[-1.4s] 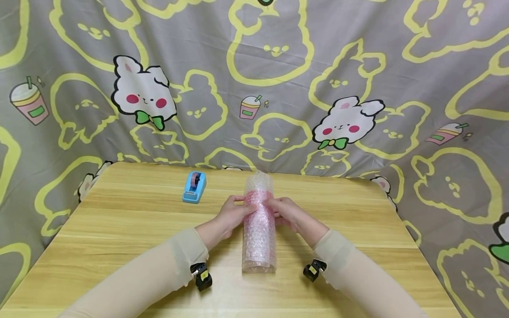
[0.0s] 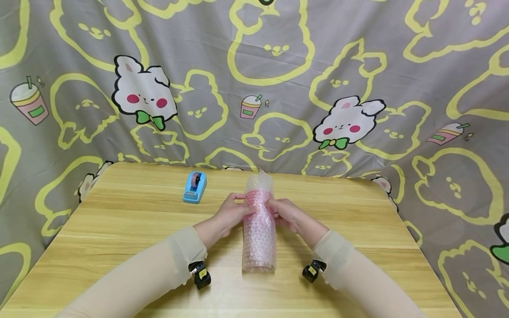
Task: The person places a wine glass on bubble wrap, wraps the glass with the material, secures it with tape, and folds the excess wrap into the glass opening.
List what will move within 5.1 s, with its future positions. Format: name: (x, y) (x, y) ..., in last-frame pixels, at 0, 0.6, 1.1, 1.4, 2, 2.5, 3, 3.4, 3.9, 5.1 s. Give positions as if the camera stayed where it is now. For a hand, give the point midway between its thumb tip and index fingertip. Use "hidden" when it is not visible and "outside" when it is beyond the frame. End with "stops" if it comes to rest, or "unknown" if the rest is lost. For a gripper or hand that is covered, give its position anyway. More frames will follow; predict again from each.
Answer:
left hand: (251, 204) (251, 203) (251, 204) (251, 204) (251, 205) (251, 204) (251, 205) (249, 204) (238, 201) (187, 185)

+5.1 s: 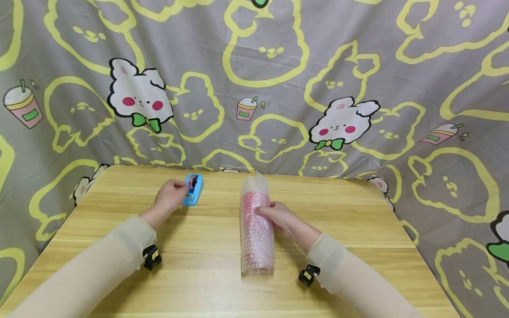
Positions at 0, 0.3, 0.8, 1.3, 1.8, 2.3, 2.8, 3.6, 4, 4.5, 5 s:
left hand: (184, 187) (185, 190) (187, 192) (185, 191) (187, 186) (187, 187) (185, 190) (185, 201) (186, 203) (187, 205) (187, 208)

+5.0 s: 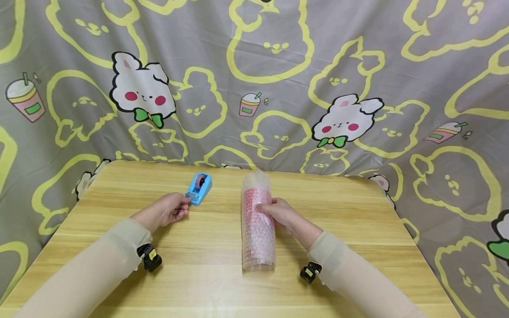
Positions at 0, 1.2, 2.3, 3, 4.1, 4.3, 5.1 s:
left hand: (189, 204) (192, 219) (203, 213) (211, 201) (249, 194) (253, 196) (255, 198)

